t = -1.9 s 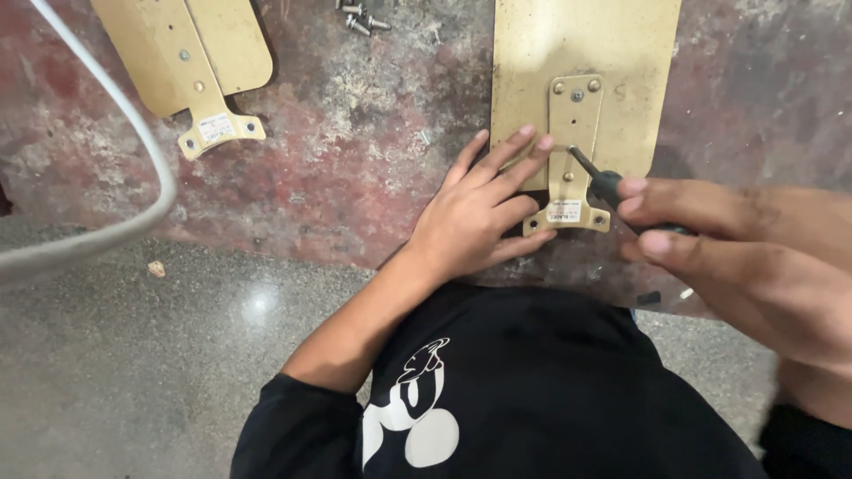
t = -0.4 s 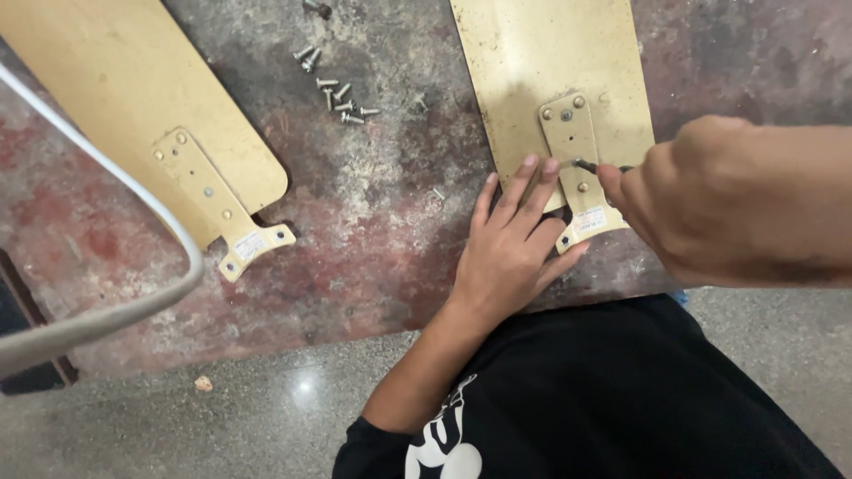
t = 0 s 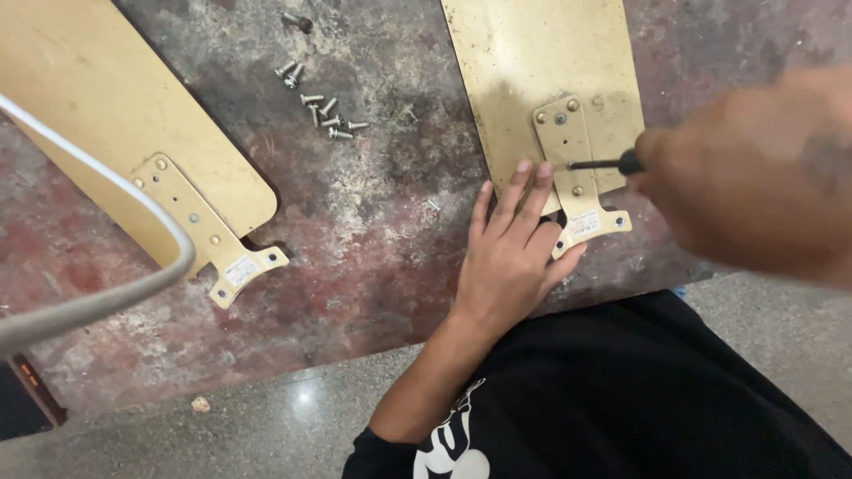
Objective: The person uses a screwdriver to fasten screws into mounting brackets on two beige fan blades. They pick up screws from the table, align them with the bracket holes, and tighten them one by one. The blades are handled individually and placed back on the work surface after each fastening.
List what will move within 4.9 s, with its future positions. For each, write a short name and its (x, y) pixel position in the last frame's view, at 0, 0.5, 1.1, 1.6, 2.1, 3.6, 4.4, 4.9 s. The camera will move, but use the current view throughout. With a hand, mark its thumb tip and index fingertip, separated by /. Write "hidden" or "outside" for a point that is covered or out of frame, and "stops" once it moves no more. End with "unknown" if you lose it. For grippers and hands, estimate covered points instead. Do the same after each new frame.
dark-handled screwdriver: (630, 162) (613, 158) (606, 166) (598, 158) (648, 180) (618, 253) (635, 229) (639, 230)
beige fan blade with bracket: (549, 93) (541, 93) (535, 90) (535, 74) (537, 84) (559, 57) (555, 77) (561, 82)
left hand: (580, 250)/(550, 239) (578, 247)/(548, 229) (583, 251)/(556, 230) (582, 244)/(554, 225) (583, 252)/(558, 229) (635, 236)/(616, 255) (670, 226)/(612, 259) (710, 230)/(628, 253)
right hand: (637, 183)/(687, 169) (644, 195)/(605, 145) (658, 190)/(680, 146) (656, 208)/(678, 150) (650, 172)/(652, 165) (636, 103)/(664, 45) (617, 126)/(643, 63) (622, 126)/(648, 63)

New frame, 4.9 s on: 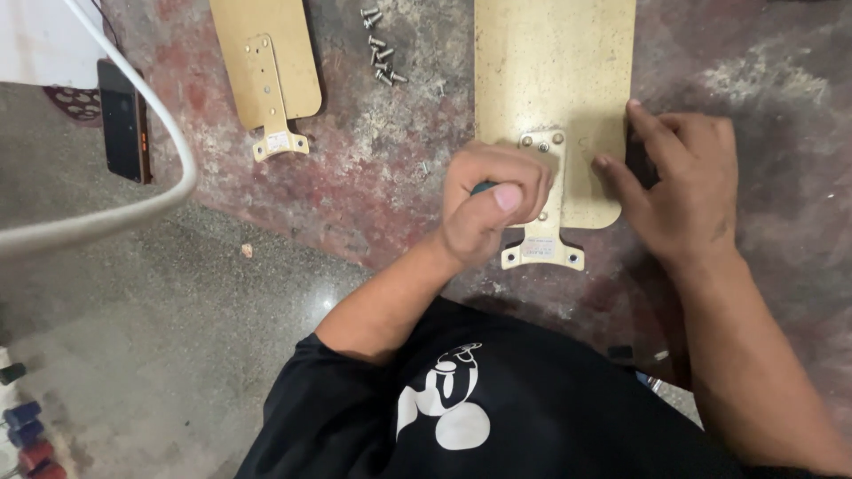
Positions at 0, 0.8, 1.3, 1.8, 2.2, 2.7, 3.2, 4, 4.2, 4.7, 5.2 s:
dark-handled screwdriver: (493, 189) (522, 209) (557, 187) (515, 226) (516, 225) (531, 182) (570, 199) (636, 231) (632, 254) (593, 193) (580, 188)
beige fan blade with bracket: (552, 101) (551, 97) (586, 88) (581, 102) (570, 106) (552, 69) (554, 114) (539, 67) (537, 53) (541, 50) (536, 41)
left hand: (521, 194)/(499, 221) (539, 225)/(566, 211) (596, 195)/(600, 187) (573, 182)/(538, 218) (588, 231)/(533, 240) (497, 171)/(556, 148) (481, 161)/(493, 128) (501, 134)/(504, 106) (503, 123)/(506, 104) (508, 131)/(508, 106) (501, 124)/(500, 99)
right hand: (600, 164)/(632, 112) (583, 215)/(563, 192) (544, 204)/(554, 167) (646, 105)/(700, 30) (608, 114)/(642, 56) (585, 232)/(523, 141) (631, 238)/(583, 191) (687, 266)/(622, 236) (677, 297)/(630, 249) (588, 202)/(599, 198) (608, 223)/(574, 188)

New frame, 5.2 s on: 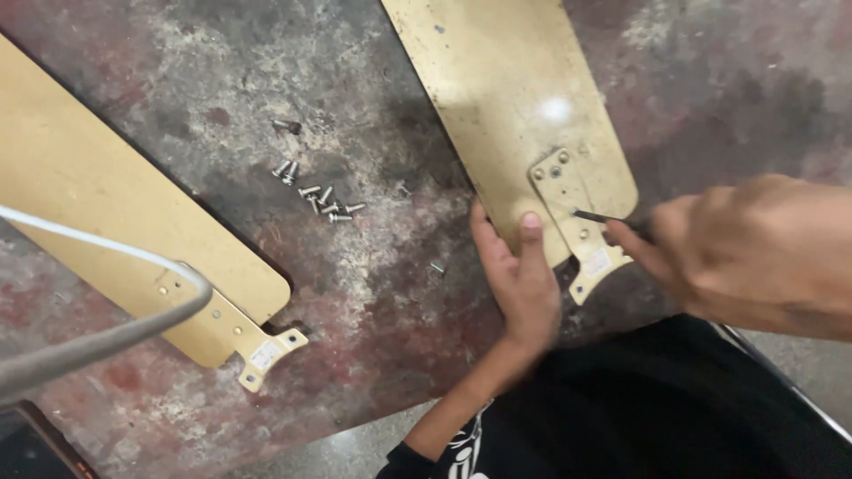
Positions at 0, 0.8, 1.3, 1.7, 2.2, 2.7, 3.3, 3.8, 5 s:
dark-handled screwdriver: (634, 226) (642, 226) (612, 206) (620, 215) (627, 218) (744, 225) (789, 248) outside outside
beige fan blade with bracket: (514, 122) (524, 134) (514, 120) (514, 101) (525, 114) (539, 117) (653, 189) outside outside
left hand: (529, 217)/(494, 184) (538, 218)/(505, 185) (531, 217)/(497, 181) (526, 199)/(494, 170) (531, 216)/(498, 180) (496, 212)/(498, 179) (564, 283)/(560, 233) (851, 191)/(827, 131) outside
right hand: (696, 250)/(626, 228) (658, 251)/(633, 216) (708, 240)/(636, 212) (674, 222)/(613, 196) (711, 241)/(627, 195) (741, 238)/(719, 221) (788, 249)/(758, 231) outside outside

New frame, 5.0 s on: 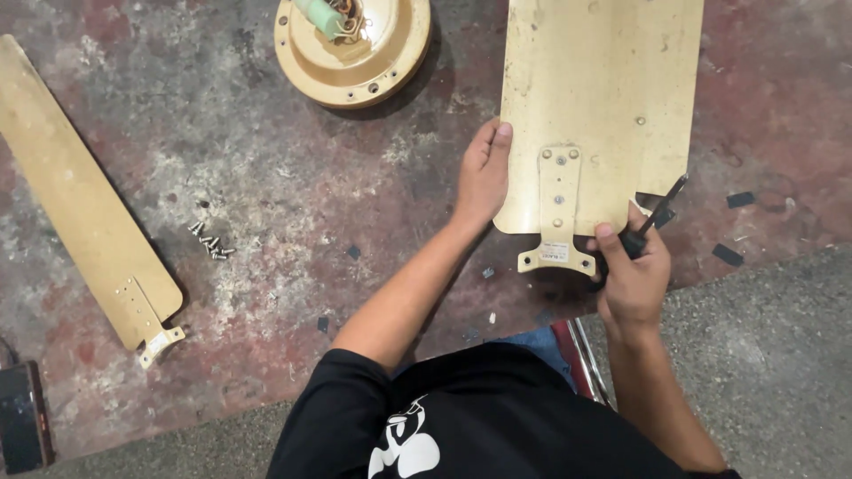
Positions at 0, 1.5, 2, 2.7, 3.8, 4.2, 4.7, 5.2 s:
dark-handled screwdriver: (638, 237) (663, 252) (461, 234) (403, 226) (421, 217) (428, 227) (432, 228) (404, 229)
beige fan blade with bracket: (599, 106) (600, 133) stops
beige fan blade with bracket: (83, 197) (83, 197) (83, 197) (77, 279) (244, 218) (288, 216) (291, 213) (247, 206)
left hand: (509, 130)/(525, 128) (529, 169)/(534, 134) (241, 266)/(222, 244) (183, 288)/(139, 303) (354, 276)/(343, 250) (353, 264)/(371, 253) (352, 260)/(368, 250) (354, 259)/(339, 244)
right hand: (601, 228)/(609, 200) (640, 228)/(659, 209) (448, 243)/(459, 213) (401, 236)/(402, 210) (421, 227)/(424, 214) (421, 243)/(426, 218) (424, 245)/(431, 221) (417, 249)/(404, 217)

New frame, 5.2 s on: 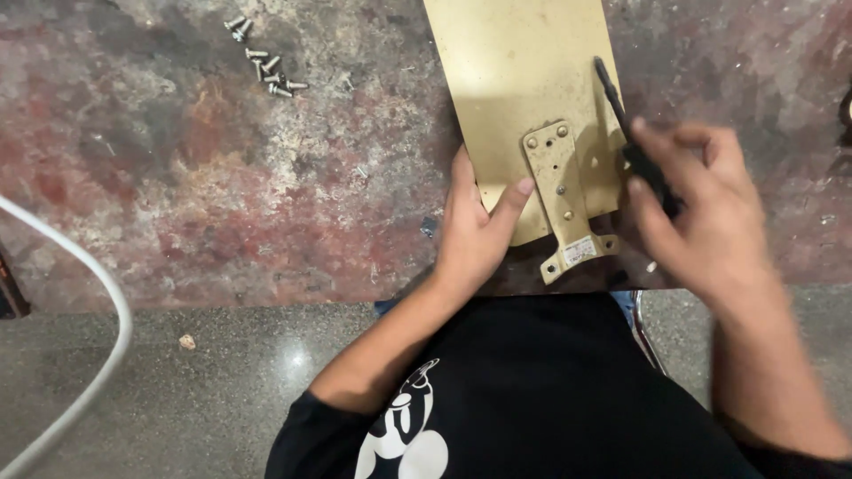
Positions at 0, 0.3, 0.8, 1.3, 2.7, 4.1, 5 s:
dark-handled screwdriver: (635, 153) (636, 219) (633, 213) (630, 207) (649, 223) (617, 183) (601, 179)
beige fan blade with bracket: (527, 113) (534, 119) (521, 108) (513, 101) (495, 42) (507, 68) (506, 62)
left hand: (529, 176)/(494, 134) (519, 199)/(487, 153) (519, 194)/(487, 155) (516, 193)/(485, 157) (509, 180)/(476, 154) (513, 188)/(482, 156) (512, 179)/(482, 152)
right hand: (643, 191)/(650, 137) (662, 248)/(652, 211) (695, 257)/(647, 206) (675, 241)/(642, 206) (667, 246)/(644, 211) (612, 197)/(626, 185) (608, 193)/(629, 200)

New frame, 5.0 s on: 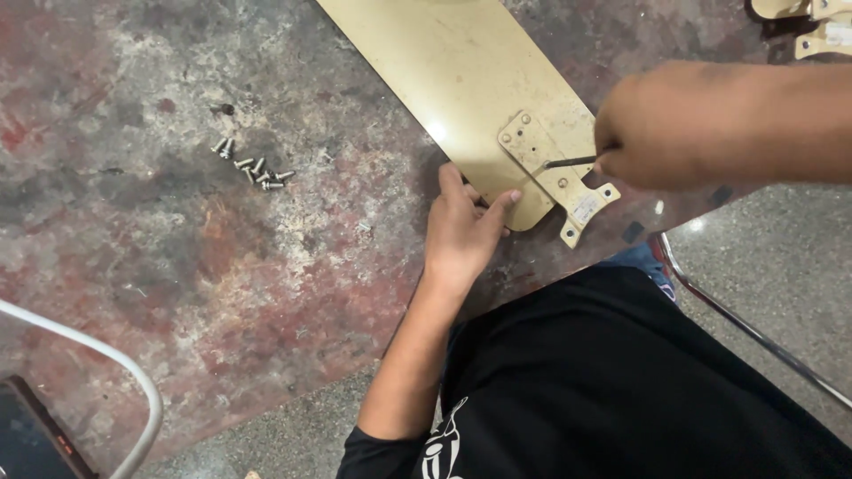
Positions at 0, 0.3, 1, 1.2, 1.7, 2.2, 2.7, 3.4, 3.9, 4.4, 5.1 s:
dark-handled screwdriver: (599, 158) (580, 152) (580, 154) (584, 159) (603, 150) (596, 148) (603, 134) (598, 161) (584, 147) (619, 153) (599, 150)
beige fan blade with bracket: (473, 96) (462, 97) (472, 97) (476, 95) (468, 91) (467, 95) (476, 92) (457, 76) (442, 73) stops
right hand: (611, 168)/(632, 166) (625, 169)/(645, 124) (645, 185)/(678, 177) (642, 181)/(656, 137) (666, 163)/(641, 124) (669, 168)/(637, 123) (682, 148)/(653, 96) (666, 152)/(699, 119) (660, 173)/(681, 112) (655, 159)/(665, 136) (627, 162)/(642, 146)

